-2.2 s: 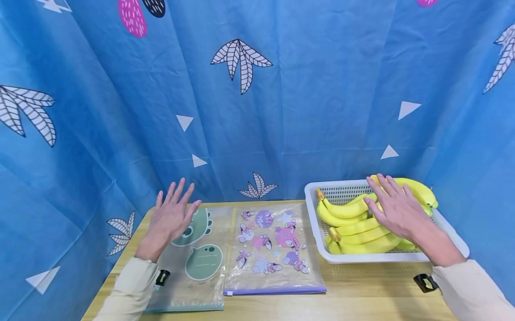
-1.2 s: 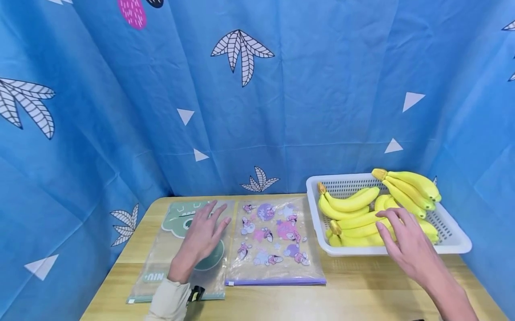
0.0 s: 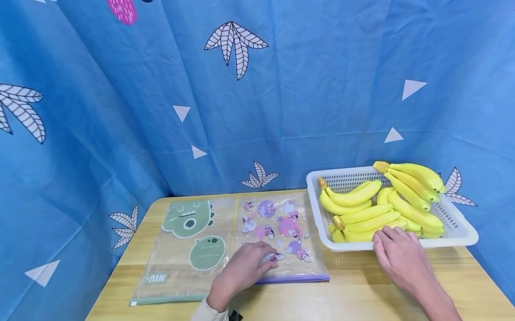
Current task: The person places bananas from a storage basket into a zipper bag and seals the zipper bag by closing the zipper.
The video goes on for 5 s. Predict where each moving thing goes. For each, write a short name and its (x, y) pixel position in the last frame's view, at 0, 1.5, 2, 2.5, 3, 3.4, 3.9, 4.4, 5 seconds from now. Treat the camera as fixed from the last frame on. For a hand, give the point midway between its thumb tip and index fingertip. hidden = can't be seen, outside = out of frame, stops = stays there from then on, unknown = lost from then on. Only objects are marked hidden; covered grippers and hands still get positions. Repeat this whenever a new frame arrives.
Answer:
clear cartoon-print bag with purple zipper: (276, 236) (274, 229) (271, 223) (268, 211) (250, 198) (256, 198) (260, 212) (261, 207) (257, 206)
left hand: (274, 259) (273, 257) (266, 239) (251, 210) (216, 196) (226, 195) (240, 197) (239, 198) (228, 200)
right hand: (375, 244) (370, 227) (370, 228) (369, 228) (368, 227) (346, 221) (267, 243) (276, 236) (286, 215)

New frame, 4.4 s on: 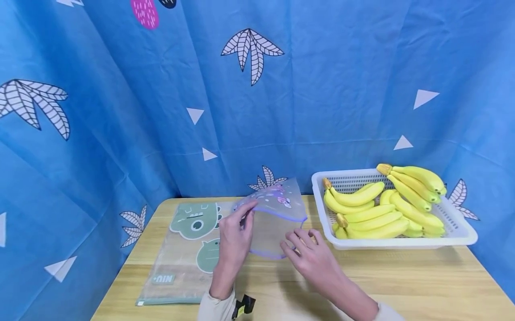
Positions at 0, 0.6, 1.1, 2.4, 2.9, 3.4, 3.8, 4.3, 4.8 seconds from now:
yellow banana bunch: (371, 221) (371, 221) (371, 221) (371, 221) (371, 221) (381, 218) (365, 222) (368, 213) (369, 206)
left hand: (250, 206) (240, 208) (238, 208) (248, 197) (248, 197) (250, 195) (251, 198) stops
right hand: (287, 246) (298, 226) (295, 226) (326, 219) (334, 219) (339, 219) (353, 207) (389, 201) (407, 191)

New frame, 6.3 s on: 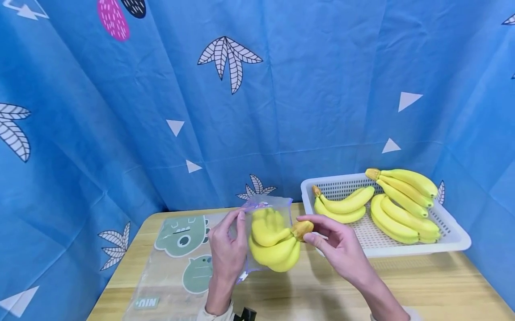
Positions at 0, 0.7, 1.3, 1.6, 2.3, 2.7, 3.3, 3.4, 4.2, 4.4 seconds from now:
clear cartoon-print bag with purple zipper: (267, 225) (265, 235) (268, 243) (270, 244) (266, 244) stops
yellow banana bunch: (274, 241) (264, 237) (262, 238) (261, 239) (256, 239) stops
yellow banana bunch: (343, 206) (343, 206) (343, 206) (343, 206) (343, 206) (343, 206) (326, 211) stops
right hand: (299, 230) (260, 247) (279, 243) (302, 226) (343, 202) (330, 191) (313, 188) (313, 190) (317, 196) (321, 192)

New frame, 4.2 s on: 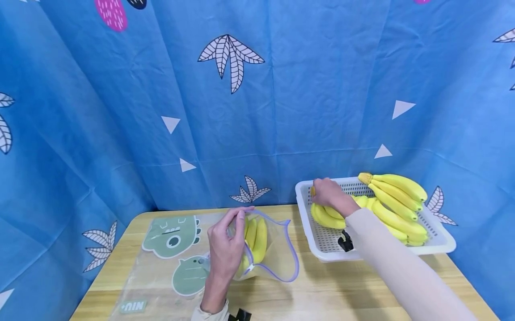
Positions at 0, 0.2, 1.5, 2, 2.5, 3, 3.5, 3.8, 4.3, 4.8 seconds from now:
clear cartoon-print bag with purple zipper: (264, 246) (264, 246) (268, 246) (268, 247) (264, 243) (266, 245) (268, 245) (266, 242) (265, 245) (261, 235)
yellow banana bunch: (332, 213) (335, 213) (346, 202) (345, 231) (323, 256) (285, 240) (272, 239) (264, 240) (265, 240) (260, 235)
right hand: (312, 198) (316, 194) (372, 189) (377, 198) (349, 212) (308, 217) (286, 227) (276, 233) (278, 238) (269, 239)

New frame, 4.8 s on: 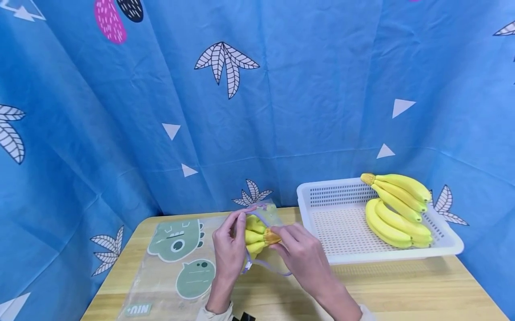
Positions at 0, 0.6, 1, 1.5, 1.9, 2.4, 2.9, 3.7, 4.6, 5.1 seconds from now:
clear cartoon-print bag with purple zipper: (259, 238) (250, 233) (251, 234) (243, 235) (240, 238) stops
yellow banana bunch: hidden hidden (245, 222) (240, 217) (234, 219) (232, 220) (233, 220) (230, 222) stops
yellow banana bunch: (257, 238) (261, 238) (261, 250) (253, 245) (249, 250) (243, 250) (242, 250) stops
left hand: (244, 213) (256, 220) (253, 237) (239, 243) (236, 248) (204, 254) (213, 281) (215, 288) (212, 291) (211, 292)
right hand: (267, 241) (267, 246) (275, 258) (268, 267) (265, 274) (266, 276) (263, 276) (257, 280) (222, 302) (219, 293)

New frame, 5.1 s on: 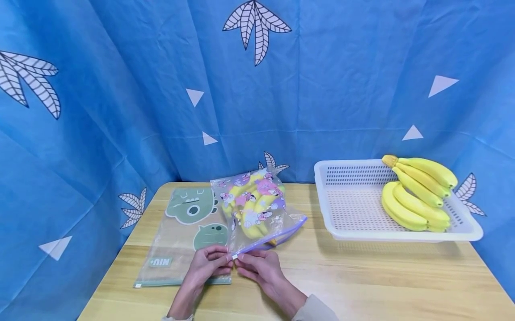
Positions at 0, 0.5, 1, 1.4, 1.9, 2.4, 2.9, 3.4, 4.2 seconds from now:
left hand: (227, 255) (227, 255) (226, 254) (221, 254) (216, 251) (213, 250) (225, 249) (244, 236) (244, 237)
right hand: (235, 256) (233, 255) (234, 255) (241, 251) (250, 249) (257, 247) (257, 244) (257, 242) (258, 238)

